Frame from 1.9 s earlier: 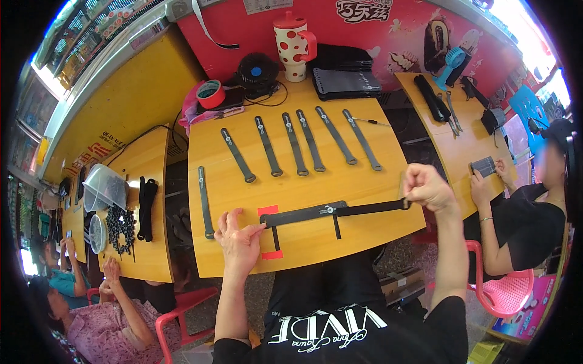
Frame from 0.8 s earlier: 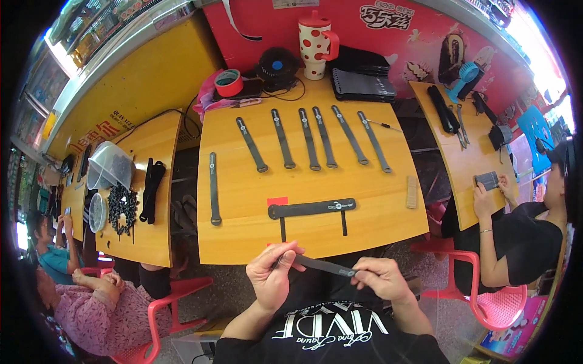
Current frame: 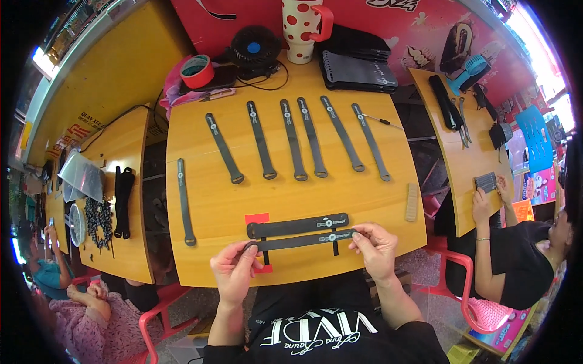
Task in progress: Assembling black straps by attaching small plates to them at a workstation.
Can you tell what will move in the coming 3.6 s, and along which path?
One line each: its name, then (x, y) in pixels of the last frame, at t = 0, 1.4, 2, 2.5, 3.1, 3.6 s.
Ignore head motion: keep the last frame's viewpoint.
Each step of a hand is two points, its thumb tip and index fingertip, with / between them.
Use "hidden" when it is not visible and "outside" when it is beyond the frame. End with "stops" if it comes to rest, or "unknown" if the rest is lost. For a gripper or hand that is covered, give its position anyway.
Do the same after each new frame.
right hand: (354, 235)/(352, 230) (360, 232)/(368, 227) stops

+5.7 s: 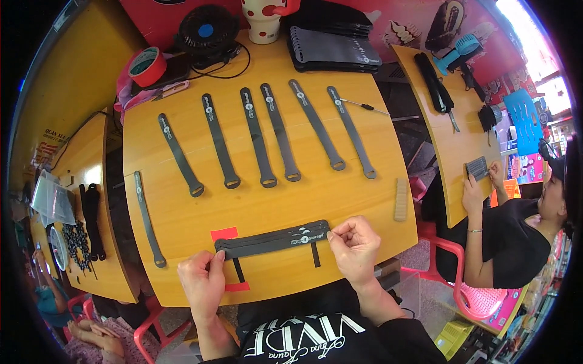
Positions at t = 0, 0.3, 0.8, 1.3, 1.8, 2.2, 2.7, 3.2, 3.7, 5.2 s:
black strap with white logo: (146, 219) (146, 219) (146, 219) (146, 219) (146, 219) (146, 219) (146, 219) (146, 219) (146, 219) (177, 249)
left hand: (219, 255)/(213, 267) (219, 255)/(211, 267) (219, 255)/(212, 266) (218, 254)/(212, 266) (220, 251)/(213, 264) (223, 248)/(217, 262) (215, 253)/(213, 251) (218, 247)/(219, 239) (216, 243)/(215, 238) (207, 290)/(204, 289)
right hand: (330, 233)/(338, 232) (330, 233)/(338, 234) (329, 233)/(337, 235) (329, 233)/(338, 236) (337, 230)/(349, 234) (330, 226)/(336, 230) (335, 226)/(339, 229) (335, 223)/(338, 224) (330, 217)/(335, 217) (260, 321)/(246, 308)

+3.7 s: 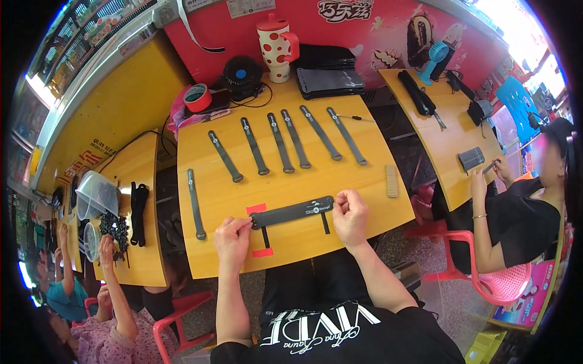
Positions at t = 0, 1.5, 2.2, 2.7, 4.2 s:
black strap with white logo: (195, 205) (223, 208) (308, 243) (302, 234) (296, 222)
left hand: (249, 224)/(249, 220) (240, 242)/(237, 241) (265, 249)/(269, 246) (257, 240)/(260, 243) (256, 232)/(257, 237)
right hand: (337, 202)/(340, 199) (279, 283)/(269, 274) (354, 230)/(356, 224) (347, 223)/(345, 218) (348, 213)/(353, 209)

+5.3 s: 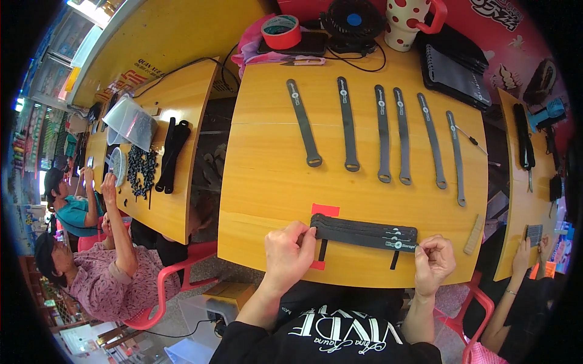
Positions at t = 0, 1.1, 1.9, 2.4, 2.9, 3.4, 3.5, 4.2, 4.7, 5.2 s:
left hand: (311, 229)/(307, 235) (308, 228)/(302, 238) (307, 228)/(301, 238) (307, 228)/(302, 238) (307, 228)/(302, 238) (307, 228)/(302, 238) (308, 228)/(302, 238) (310, 219)/(299, 223) (334, 251)/(321, 209) (322, 147)/(298, 141)
right hand: (419, 247)/(427, 248) (412, 247)/(417, 249) (412, 246)/(416, 249) (412, 245)/(417, 249) (412, 246)/(418, 249) (410, 246)/(417, 249) (410, 245)/(418, 247) (416, 231)/(422, 228) (379, 223)/(391, 202) (429, 224)/(444, 210)

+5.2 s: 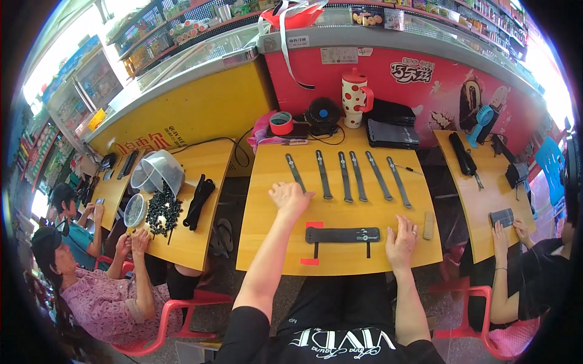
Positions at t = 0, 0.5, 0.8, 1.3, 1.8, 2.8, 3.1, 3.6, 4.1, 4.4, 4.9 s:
black strap with white logo: (296, 174) (317, 202) (347, 280) (346, 248) (345, 241) stops
left hand: (307, 194)/(292, 192) (312, 232)/(307, 230) (318, 282)/(320, 278) (310, 249)/(310, 247) (306, 247)/(306, 244) stops
right hand: (391, 231)/(398, 216) (337, 285)/(329, 260) (374, 277)/(373, 270) (382, 252)/(383, 247) (385, 250)/(382, 244) (384, 251)/(388, 248) stops

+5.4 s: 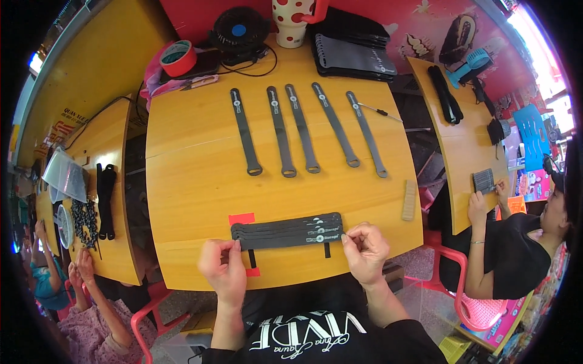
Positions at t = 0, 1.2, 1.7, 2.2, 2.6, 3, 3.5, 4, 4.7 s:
black strap with white logo: (291, 242) (288, 242) (287, 242) (289, 238) (289, 230) (289, 223) stops
black strap with white logo: (245, 132) (245, 132) (245, 132) (245, 132) (245, 132) (245, 132) (245, 132) (245, 132) (189, 162)
right hand: (345, 236)/(351, 238) (342, 234)/(349, 237) (342, 232)/(349, 237) (347, 227)/(356, 230) (342, 223)/(348, 225) (344, 217)/(348, 221) (344, 216)/(348, 219) (348, 212)/(352, 214) (320, 263)/(321, 262)

